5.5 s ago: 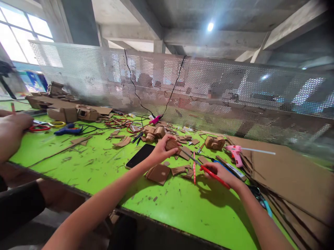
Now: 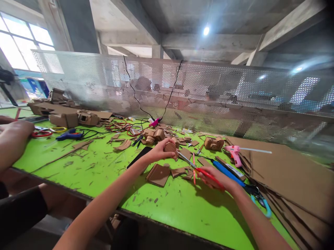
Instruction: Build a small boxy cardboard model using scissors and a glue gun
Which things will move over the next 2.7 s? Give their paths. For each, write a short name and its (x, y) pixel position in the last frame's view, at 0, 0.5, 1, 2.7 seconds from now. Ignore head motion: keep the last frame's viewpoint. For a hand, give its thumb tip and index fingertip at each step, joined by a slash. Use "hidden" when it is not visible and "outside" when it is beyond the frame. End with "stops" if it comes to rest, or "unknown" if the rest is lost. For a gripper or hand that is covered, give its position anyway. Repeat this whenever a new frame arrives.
red and yellow handled scissors: (200, 171) (217, 162) (207, 163) (208, 170)
left hand: (177, 155)/(174, 145) (177, 156)/(172, 149) (175, 164)/(185, 150) (179, 170)/(177, 170)
right hand: (197, 174)/(198, 180) (211, 164)/(214, 164) (207, 168)/(210, 158) (208, 173)/(211, 172)

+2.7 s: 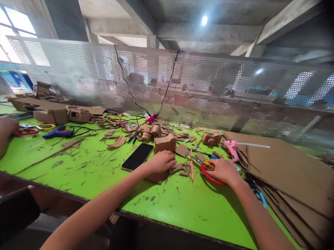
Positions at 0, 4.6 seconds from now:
red and yellow handled scissors: (206, 165) (214, 156)
flat corrugated cardboard piece: (158, 175) (199, 148)
left hand: (176, 166)/(175, 166) (201, 150)/(196, 152)
right hand: (206, 169)/(209, 167) (199, 159)/(205, 157)

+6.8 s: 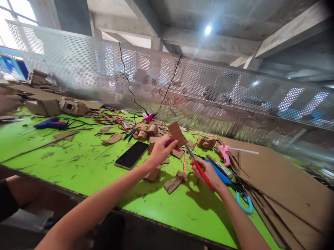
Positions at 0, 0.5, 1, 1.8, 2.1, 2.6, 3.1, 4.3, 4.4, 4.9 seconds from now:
red and yellow handled scissors: (197, 164) (196, 164) (196, 164) (193, 168) (192, 167) (193, 168) (193, 169) (191, 168) stops
flat corrugated cardboard piece: (176, 135) (177, 134) (177, 135) (178, 143) (177, 143) (177, 144) (180, 149) stops
left hand: (179, 141)/(175, 146) (180, 142)/(175, 147) (180, 142)/(174, 148) (182, 147)/(178, 153) (183, 146)/(179, 152) (177, 140)/(174, 149) (182, 149)/(179, 160) (185, 151)/(178, 162) (185, 151)/(178, 163) (184, 149)/(180, 156)
right hand: (191, 167)/(190, 168) (190, 167)/(190, 168) (190, 167)/(192, 170) (188, 169)/(189, 173) (187, 169)/(191, 176) (187, 170)/(191, 177) (186, 170)/(190, 178) (185, 170)/(187, 175) (185, 170)/(187, 175) (187, 167)/(192, 177)

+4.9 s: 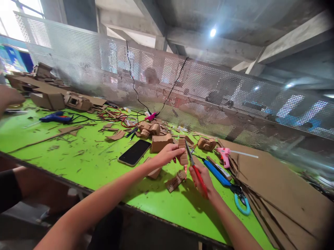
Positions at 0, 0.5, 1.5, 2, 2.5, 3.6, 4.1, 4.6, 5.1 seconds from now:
flat corrugated cardboard piece: (183, 151) (182, 141) (184, 145) (183, 145) hidden (188, 165) stops
left hand: (187, 149)/(182, 156) (176, 135)/(178, 142) (184, 146)/(180, 151) (184, 146)/(180, 151) unknown
right hand: (189, 167)/(193, 177) (193, 168)/(197, 174) (192, 169)/(195, 173) (190, 166)/(197, 175) (197, 170)/(201, 172) (192, 167)/(192, 166) (191, 168)/(191, 168) (195, 166)/(193, 165) (195, 166)/(193, 165)

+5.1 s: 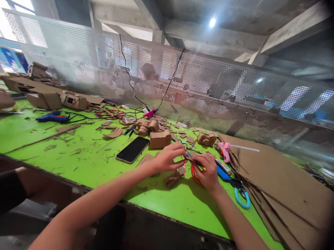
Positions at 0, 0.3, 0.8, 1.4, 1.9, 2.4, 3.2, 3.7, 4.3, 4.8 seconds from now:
left hand: (186, 161)/(186, 159) (185, 158)/(186, 159) (186, 161)/(186, 160) (186, 163)/(187, 164) (185, 159)/(185, 162) (188, 162)/(189, 162) (187, 163)/(188, 162) (185, 163)/(184, 166) (185, 161)/(185, 159) (185, 161)/(186, 162)
right hand: (193, 161)/(191, 160) (192, 162)/(190, 161) (191, 162)/(190, 162) (190, 163)/(189, 164) (190, 163)/(190, 162) (191, 163)/(190, 161) (191, 164)/(189, 163) (188, 166)/(188, 167) (191, 164)/(190, 164) (190, 165)/(189, 162)

